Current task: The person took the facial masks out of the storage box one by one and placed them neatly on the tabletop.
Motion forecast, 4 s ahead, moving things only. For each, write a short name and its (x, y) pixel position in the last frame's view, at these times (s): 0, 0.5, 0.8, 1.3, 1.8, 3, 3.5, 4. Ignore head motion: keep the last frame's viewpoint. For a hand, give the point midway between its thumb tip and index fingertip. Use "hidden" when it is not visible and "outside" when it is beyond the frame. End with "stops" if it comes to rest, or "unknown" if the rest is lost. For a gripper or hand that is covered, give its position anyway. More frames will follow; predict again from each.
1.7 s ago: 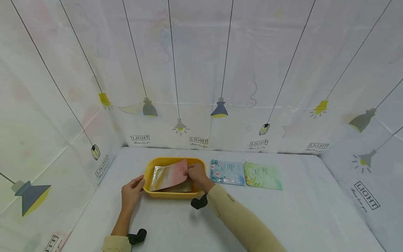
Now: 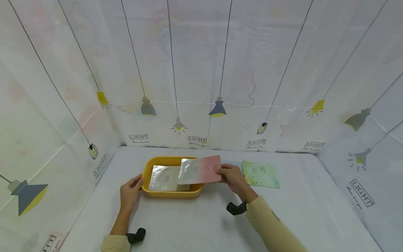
pink and silver facial mask packet: (200, 170) (222, 180) (229, 185) (227, 194) (228, 197) (229, 193) stops
right hand: (220, 167) (242, 177) (249, 182) (248, 190) (250, 196) (240, 175) (218, 163) (201, 163)

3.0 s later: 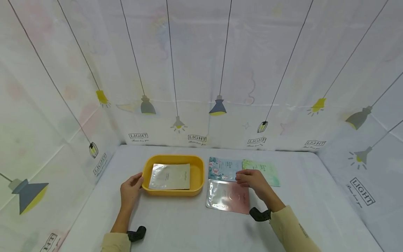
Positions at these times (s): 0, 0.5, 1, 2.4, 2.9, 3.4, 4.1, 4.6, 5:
right hand: (240, 174) (218, 162) (201, 162) (191, 173) (190, 171) (187, 172) (189, 167) (192, 166) (193, 167)

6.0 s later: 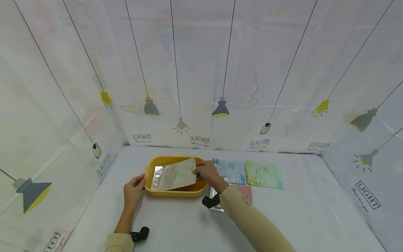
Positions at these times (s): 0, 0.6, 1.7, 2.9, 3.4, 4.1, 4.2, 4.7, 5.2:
beige facial mask packet: (178, 174) (184, 173) (223, 182) (271, 200) stops
right hand: (198, 168) (208, 167) (246, 177) (293, 197) (295, 201) (299, 204) (300, 203) (278, 184) (249, 167)

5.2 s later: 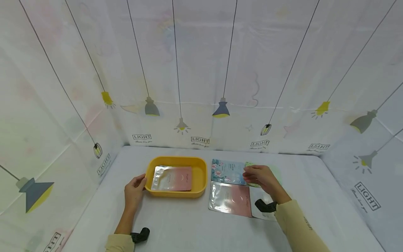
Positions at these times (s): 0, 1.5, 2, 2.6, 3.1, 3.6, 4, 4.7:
pink and silver facial mask packet: (173, 178) (173, 178) (172, 178) (171, 177) (171, 177) (172, 175) (175, 169) (185, 166)
right hand: (249, 168) (196, 163) (193, 170) (193, 171) (190, 173) (190, 169) (194, 162) (205, 160)

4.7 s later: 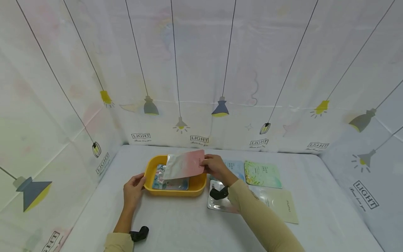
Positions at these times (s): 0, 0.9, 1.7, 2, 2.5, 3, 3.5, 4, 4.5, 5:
pink and silver facial mask packet: (184, 165) (202, 173) (226, 191) (228, 207) (228, 220) (229, 222) (226, 220) stops
right hand: (204, 159) (223, 170) (250, 189) (251, 203) (250, 219) (254, 223) (258, 216) (252, 194) (242, 177) (233, 166)

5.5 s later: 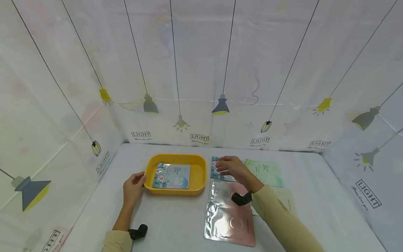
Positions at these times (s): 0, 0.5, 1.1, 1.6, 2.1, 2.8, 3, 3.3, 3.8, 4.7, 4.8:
right hand: (221, 162) (207, 158) (196, 161) (194, 166) (192, 170) (190, 171) (189, 171) (188, 172) (188, 169) (193, 165) (194, 165)

